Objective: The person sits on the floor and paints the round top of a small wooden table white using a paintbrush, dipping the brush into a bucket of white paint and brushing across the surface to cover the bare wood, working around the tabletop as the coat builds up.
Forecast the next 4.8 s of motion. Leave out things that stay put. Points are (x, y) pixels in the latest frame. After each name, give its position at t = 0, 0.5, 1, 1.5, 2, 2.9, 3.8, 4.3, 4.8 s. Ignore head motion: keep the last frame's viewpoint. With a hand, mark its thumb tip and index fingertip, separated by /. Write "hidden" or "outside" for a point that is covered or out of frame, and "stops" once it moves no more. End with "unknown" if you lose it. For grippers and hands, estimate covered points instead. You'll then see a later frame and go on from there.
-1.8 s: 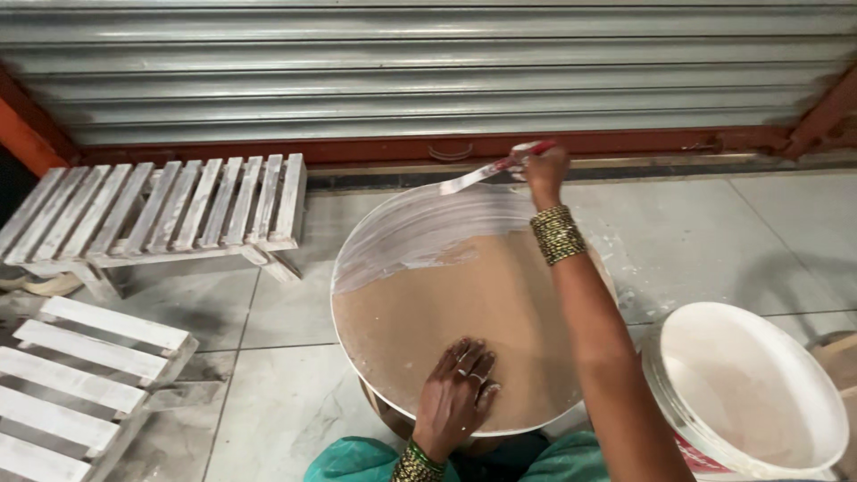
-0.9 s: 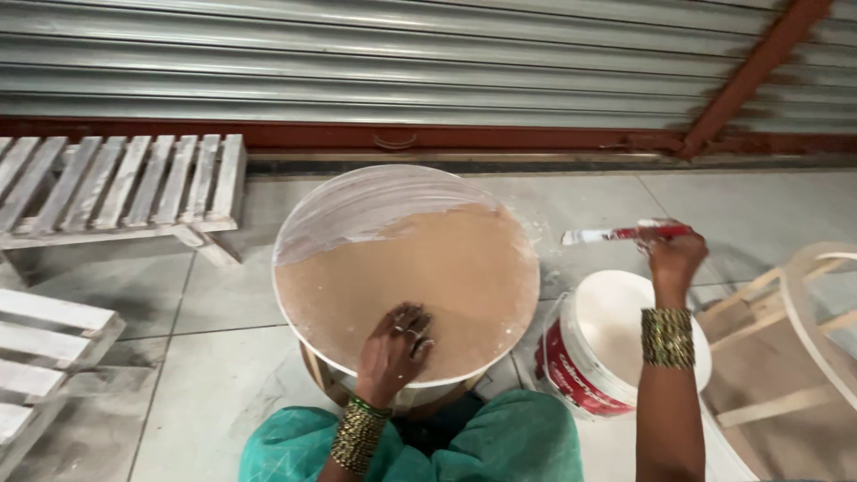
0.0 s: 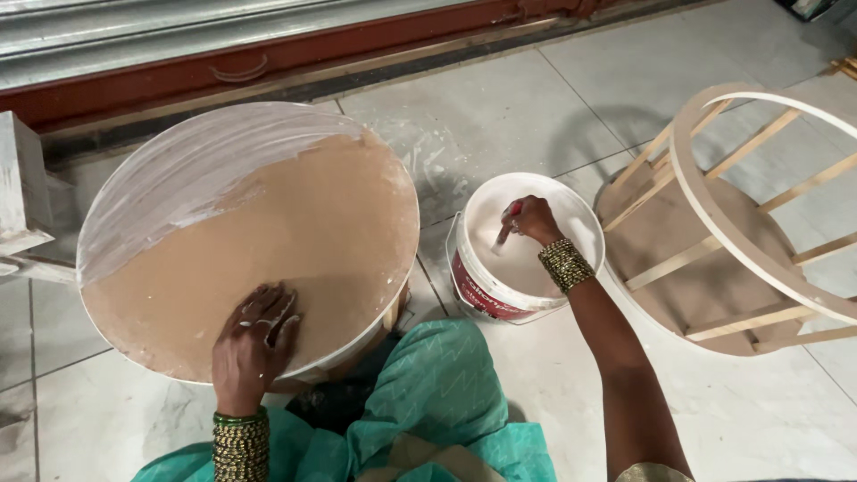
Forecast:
red-handled paintbrush: (509, 224) (592, 242) (581, 294) (581, 293) (575, 286) (574, 281) (484, 214) (181, 230) (175, 197)
left hand: (291, 316)/(290, 293) (290, 318)/(288, 297) (291, 317)/(289, 298) (206, 438)/(188, 409) outside/(236, 468) outside (333, 346)/(329, 319) stops
right hand: (506, 219)/(507, 217) (625, 248)/(624, 239) (613, 321)/(614, 313) (603, 310)/(602, 305) (593, 300)/(595, 300) (586, 285)/(593, 295) (505, 219)/(511, 216) (200, 225)/(197, 213) (187, 178)/(185, 178)

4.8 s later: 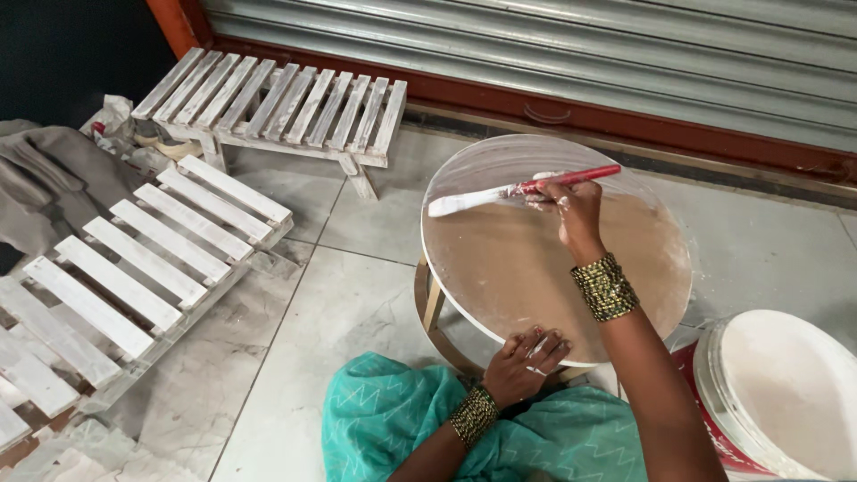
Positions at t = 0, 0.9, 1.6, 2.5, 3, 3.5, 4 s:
red-handled paintbrush: (524, 189) (690, 179) (597, 165) (499, 178) (543, 182) (569, 181) (530, 176)
right hand: (543, 181)/(538, 180) (690, 172)/(701, 176) (603, 148)/(606, 150) (507, 168)/(509, 169) (549, 175)/(556, 175) (571, 178)/(578, 179) (541, 173)/(542, 168)

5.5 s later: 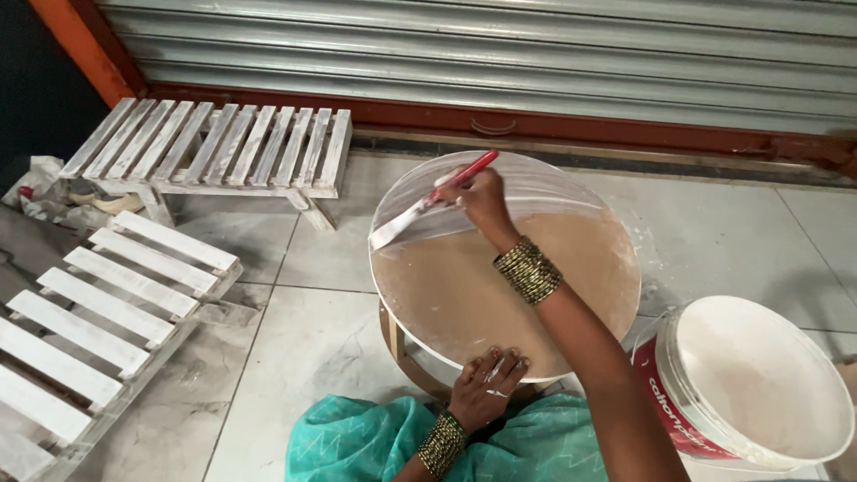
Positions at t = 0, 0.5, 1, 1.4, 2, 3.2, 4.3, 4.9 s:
red-handled paintbrush: (434, 198) (635, 182) (647, 180) (657, 196) (690, 267) (708, 203) (712, 240) (677, 226)
left hand: (509, 378)/(525, 361) (512, 382)/(525, 361) (539, 354)/(537, 326) (538, 351)/(532, 318) stops
right hand: (441, 190)/(442, 186) (640, 168)/(651, 175) (650, 183)/(654, 177) (661, 206)/(657, 195) (700, 279)/(698, 262) (712, 193)/(724, 201) (714, 235)/(718, 230) (683, 220)/(685, 223)

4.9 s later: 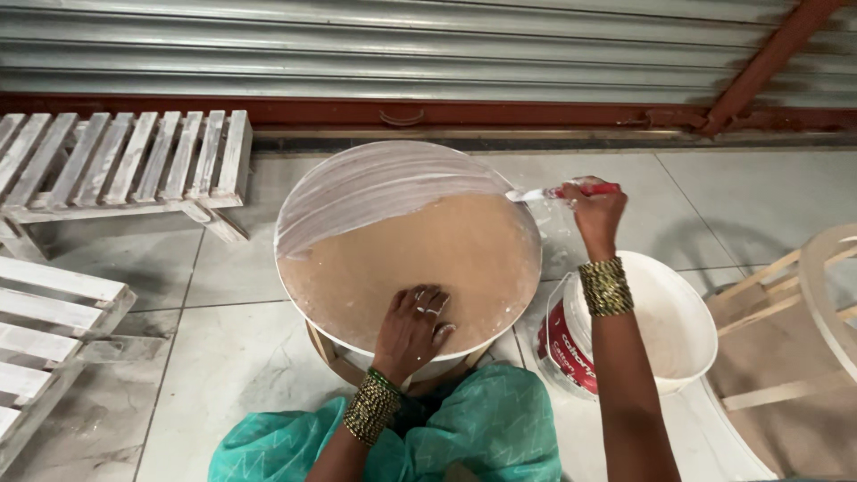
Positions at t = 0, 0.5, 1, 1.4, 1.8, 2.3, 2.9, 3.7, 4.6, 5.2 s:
red-handled paintbrush: (562, 191) (618, 254) (556, 172) (601, 223) (615, 301) (543, 222) (577, 291) (609, 310) (693, 396) (670, 399)
right hand: (566, 185)/(569, 187) (627, 247)/(629, 241) (557, 165)/(563, 167) (610, 216)/(615, 216) (620, 297)/(624, 295) (548, 229)/(553, 219) (581, 295)/(585, 289) (612, 310)/(608, 309) (692, 415)/(704, 400) (665, 419)/(678, 406)

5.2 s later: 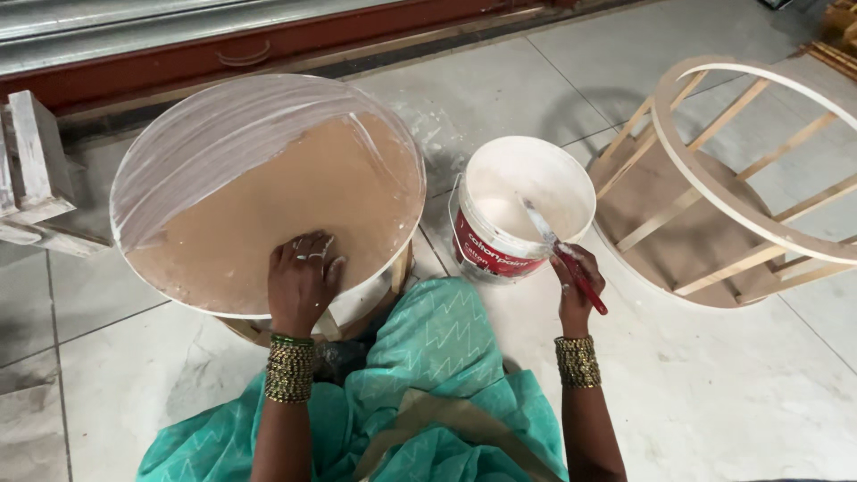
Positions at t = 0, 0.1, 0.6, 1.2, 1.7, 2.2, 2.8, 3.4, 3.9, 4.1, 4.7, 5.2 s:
red-handled paintbrush: (561, 252) (563, 253) (570, 249) (404, 180) (197, 202) (274, 271) (179, 208) (320, 241) (188, 227) (172, 237) (267, 294) (291, 235)
left hand: (340, 258)/(331, 237) (334, 254)/(325, 234) (191, 319)/(149, 319) (224, 300)/(193, 297) (229, 300)/(204, 300) (230, 301)/(196, 297) (224, 301)/(187, 298) stops
right hand: (560, 270)/(568, 255) (556, 256)/(564, 247) (568, 259)/(577, 252) (408, 188)/(413, 171) (193, 212)/(189, 190) (271, 283)/(261, 266) (176, 220)/(166, 205) (320, 257)/(302, 238) (205, 236)/(183, 235) (190, 245)/(165, 245) (287, 303)/(271, 302) (299, 248)/(280, 235)

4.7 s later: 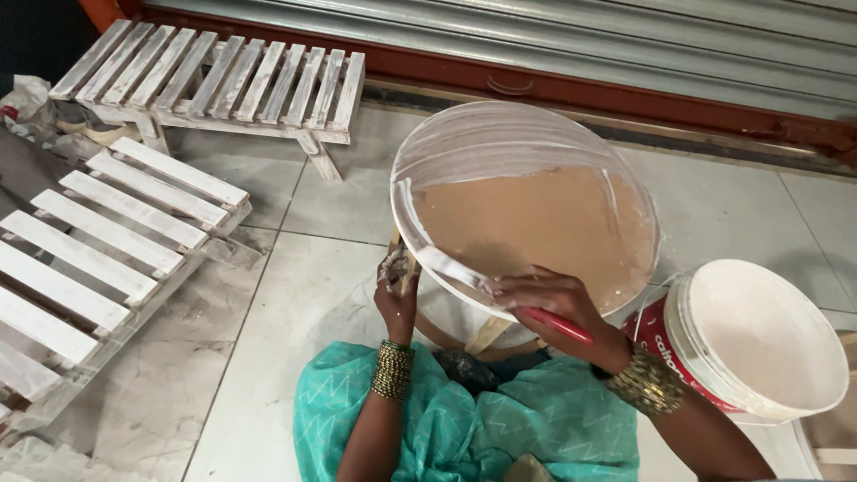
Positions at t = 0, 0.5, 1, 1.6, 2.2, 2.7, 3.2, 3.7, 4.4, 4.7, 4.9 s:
red-handled paintbrush: (501, 293) (556, 257) (473, 216) (569, 235) (518, 232) (533, 208) (488, 251) (566, 252) (614, 318) (575, 209) (506, 166)
right hand: (511, 310)/(502, 302) (553, 271)/(548, 253) (474, 228)/(467, 211) (564, 247)/(560, 235) (525, 246)/(511, 230) (533, 224)/(529, 208) (496, 267)/(484, 248) (562, 267)/(557, 250) (620, 331)/(605, 312) (578, 213)/(579, 199) (510, 162)/(512, 161)

